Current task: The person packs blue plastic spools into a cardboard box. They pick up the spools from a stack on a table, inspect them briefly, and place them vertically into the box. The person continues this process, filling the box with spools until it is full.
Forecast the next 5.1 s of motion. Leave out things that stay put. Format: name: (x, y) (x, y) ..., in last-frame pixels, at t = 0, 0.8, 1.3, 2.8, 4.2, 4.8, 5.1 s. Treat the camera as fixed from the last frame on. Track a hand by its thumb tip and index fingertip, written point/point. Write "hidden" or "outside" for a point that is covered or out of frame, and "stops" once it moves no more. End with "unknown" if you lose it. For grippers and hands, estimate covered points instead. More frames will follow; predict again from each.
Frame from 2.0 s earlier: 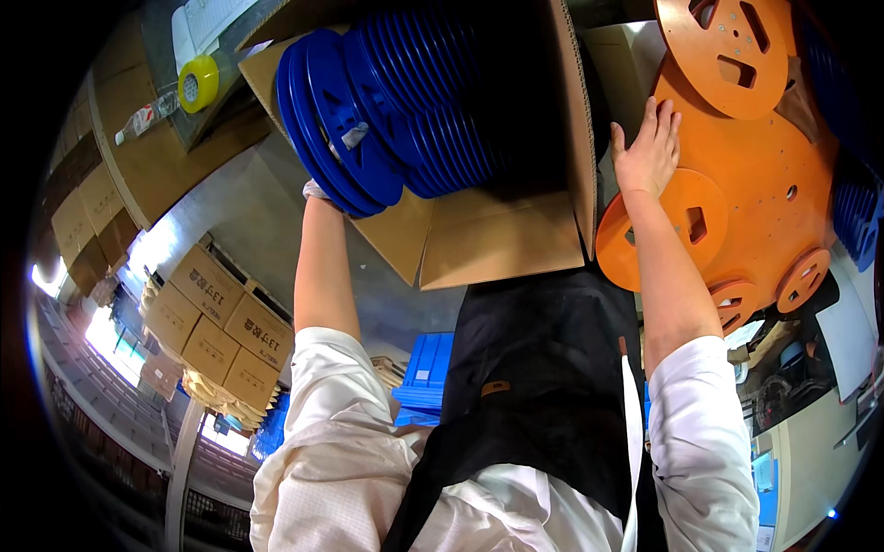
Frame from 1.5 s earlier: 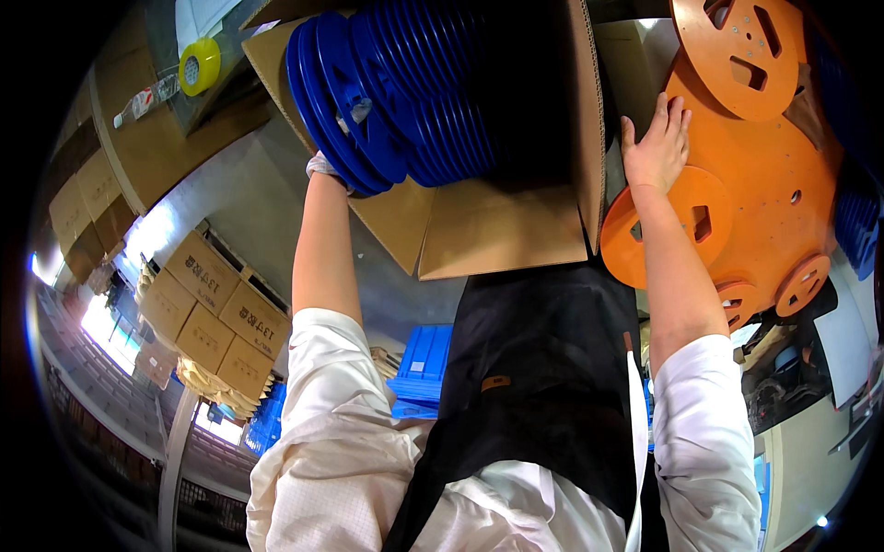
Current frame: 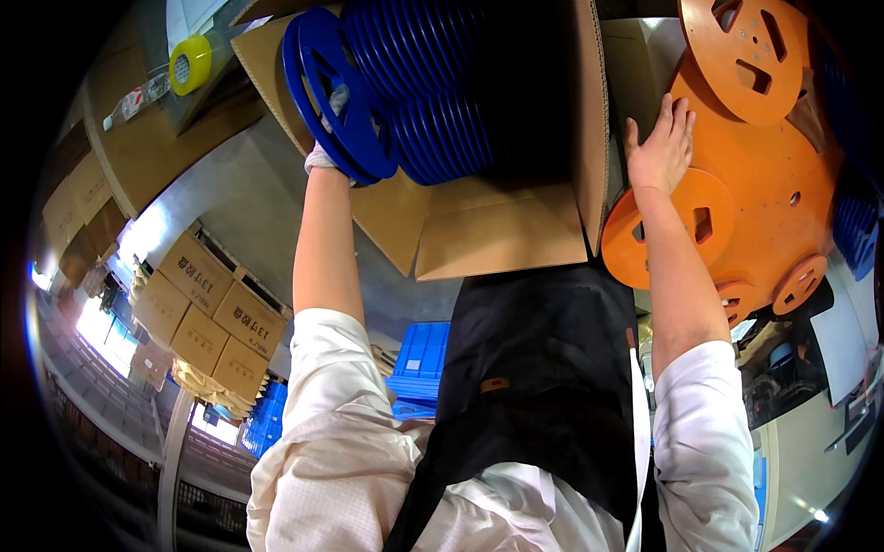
open cardboard box: (450, 131) (471, 119) (474, 104) (455, 151) (422, 128) stops
blue plastic spool: (340, 97) (378, 91) stops
left hand: (329, 101)/(351, 90) (378, 199)/(357, 193) (387, 191)/(374, 182) (373, 223)/(368, 218) (366, 245)/(361, 224) (378, 248)/(374, 239) (383, 249)/(379, 244)

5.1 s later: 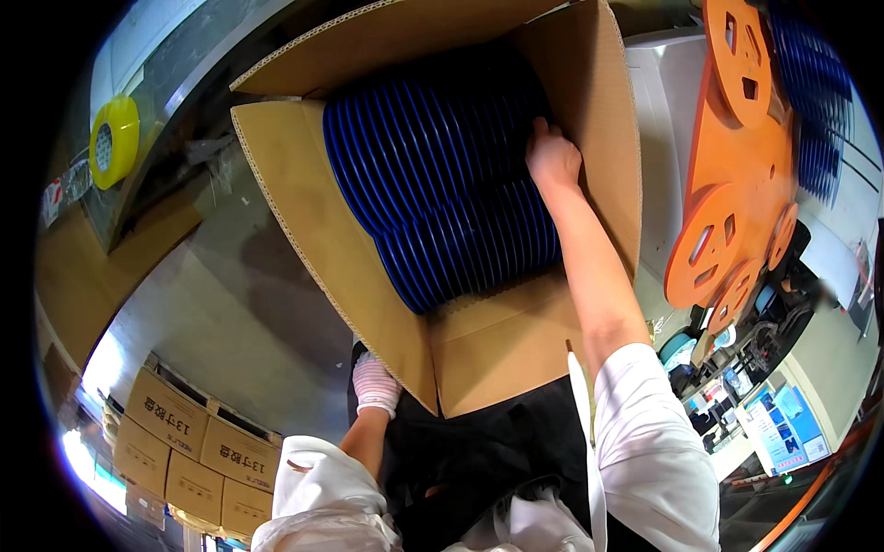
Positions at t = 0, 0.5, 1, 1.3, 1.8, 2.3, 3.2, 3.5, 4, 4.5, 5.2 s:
right hand: (536, 139)/(539, 124) (528, 132)/(521, 123) (506, 133)/(504, 132) (491, 137)/(495, 131) (493, 139)/(483, 135) (475, 145)/(468, 142) (450, 155)/(445, 153) (437, 160)/(428, 160) (416, 163)/(410, 162) (399, 170)/(396, 166) (379, 177)/(372, 174)

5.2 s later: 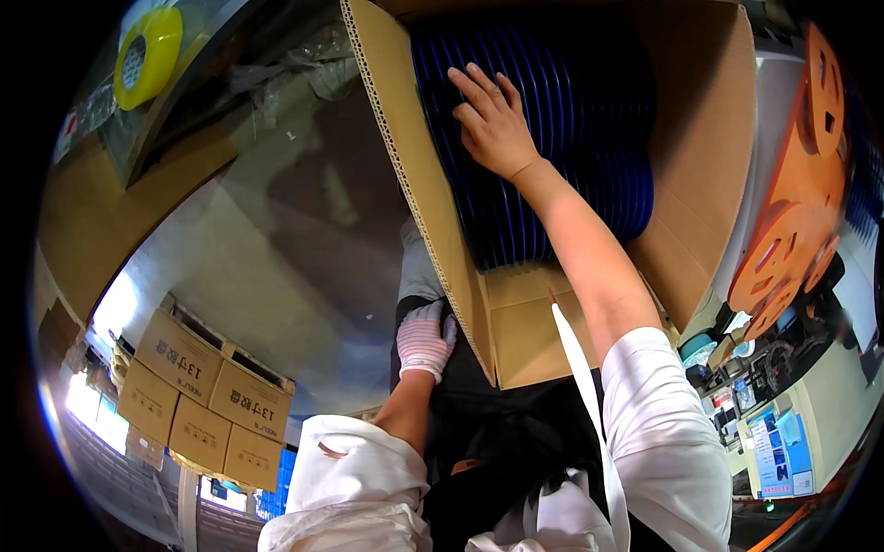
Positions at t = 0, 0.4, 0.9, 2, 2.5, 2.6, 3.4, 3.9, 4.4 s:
blue plastic spool: (425, 108) (425, 108) (427, 106) (798, 261) (781, 264) stops
blue plastic spool: (470, 228) (470, 228) (470, 228) (470, 228) (470, 228) (470, 228) (465, 218) (576, 280) (798, 303)
right hand: (467, 121)/(462, 116) (460, 129)/(459, 123) (443, 110)/(448, 93) (763, 313)/(777, 299) (586, 318)/(591, 296) (532, 304)/(527, 275) (478, 241)/(479, 236) (635, 359)/(651, 337) (807, 422)/(807, 411)

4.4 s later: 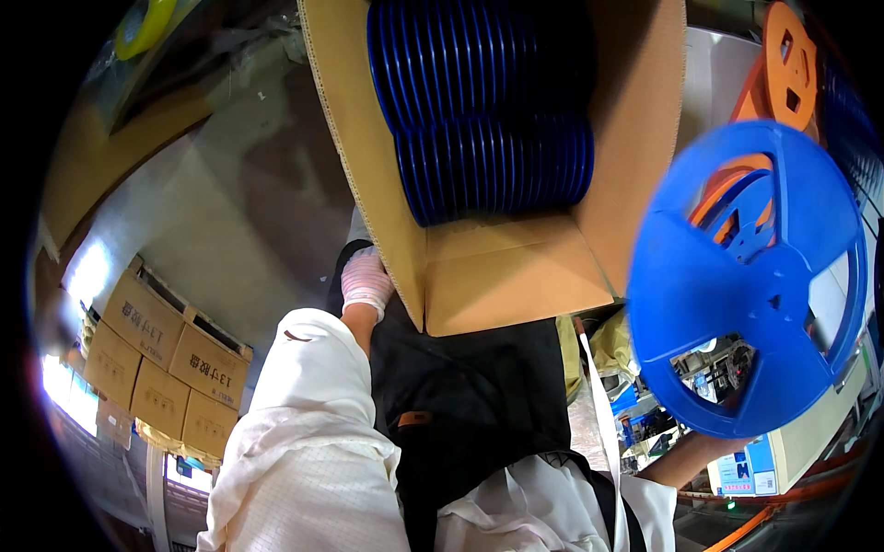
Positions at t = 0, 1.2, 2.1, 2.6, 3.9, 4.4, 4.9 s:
blue plastic spool: (753, 280) (742, 235) stops
blue plastic spool: hidden hidden (443, 58) (443, 61) (629, 182) (507, 219) (481, 188)
left hand: (398, 262)/(386, 256) (395, 266)/(378, 250) (395, 266)/(384, 256) (393, 264)/(381, 252) (396, 254)/(381, 240) (365, 269)/(361, 255) (377, 288)/(376, 274)
right hand: (764, 405)/(764, 395) (694, 266)/(714, 256) (451, 87)/(447, 73) (437, 81)/(443, 77) (722, 294)/(725, 272) (563, 314)/(559, 299) (562, 216)/(553, 208)

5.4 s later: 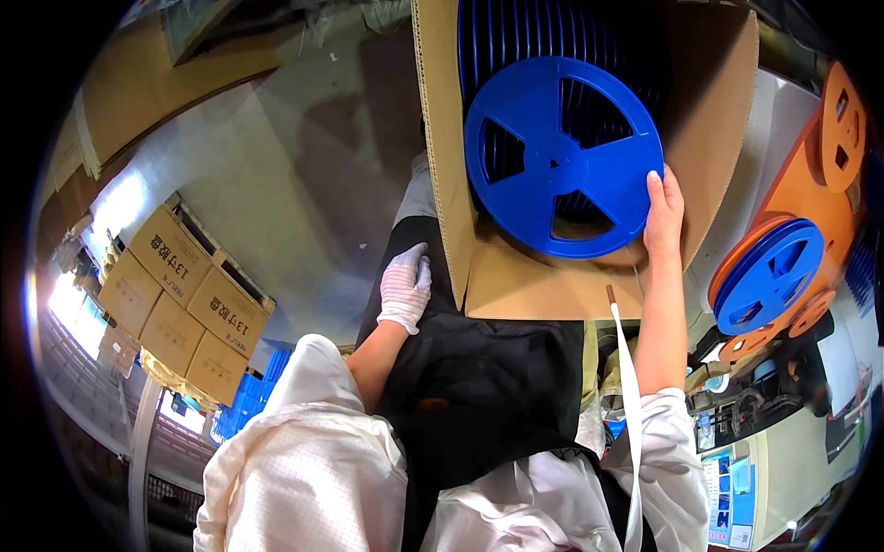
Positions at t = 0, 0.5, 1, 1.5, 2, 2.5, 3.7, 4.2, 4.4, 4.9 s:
blue plastic spool: (772, 279) (772, 279) (772, 279) (772, 279) (772, 279) (775, 280) (732, 194) (640, 156) (658, 141) (637, 78)
blue plastic spool: (562, 159) (535, 176) (472, 164) stops
left hand: (424, 260)/(424, 246) (426, 260)/(425, 248) (425, 259)/(425, 247) (421, 256)/(421, 243) (423, 253)/(424, 240) (439, 265)/(435, 253) (414, 256)/(415, 242) (445, 272)/(452, 249) (511, 191)/(495, 150) (519, 100)/(481, 102)
right hand: (653, 174)/(643, 161) (570, 229)/(581, 225) (467, 250)/(478, 236) (482, 230)/(478, 208) (640, 260)/(664, 237) (707, 301)/(741, 303) (660, 328)/(696, 308) (711, 279)/(700, 261) (724, 267)/(712, 255) (731, 202)/(707, 175)

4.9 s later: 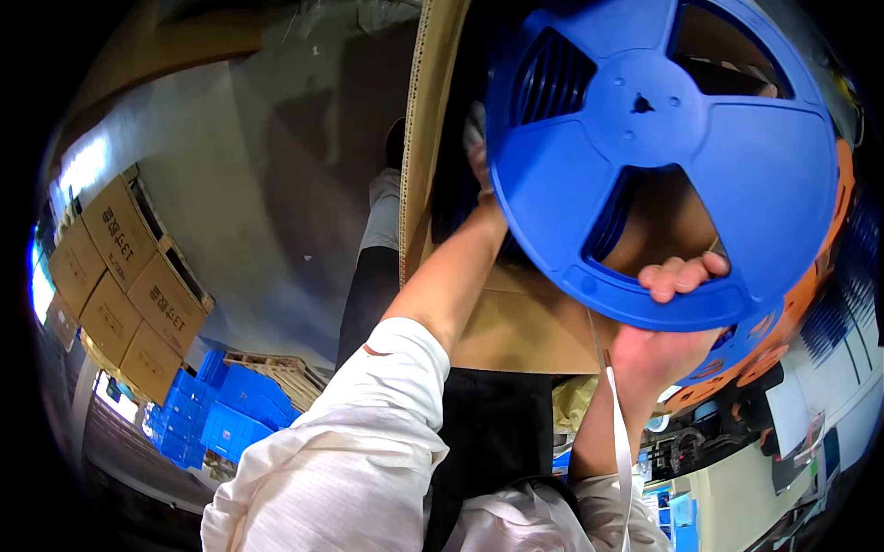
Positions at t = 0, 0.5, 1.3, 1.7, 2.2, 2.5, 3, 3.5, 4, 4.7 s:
blue plastic spool: (652, 138) (542, 114) (458, 62) stops
left hand: (502, 132)/(460, 126) (516, 200)/(495, 189) (382, 288)/(380, 261) (382, 280)/(376, 257) (373, 272)/(368, 252) (377, 274)/(370, 253) (382, 277)/(374, 251) unknown
right hand: (726, 286)/(707, 256) (564, 167)/(535, 156) (602, 210)/(625, 193) (624, 166)/(634, 149) (618, 156)/(626, 154) (628, 156)/(633, 142) (619, 156)/(617, 143) (612, 143)/(610, 138) (598, 138)/(603, 135) (582, 126)/(580, 122)

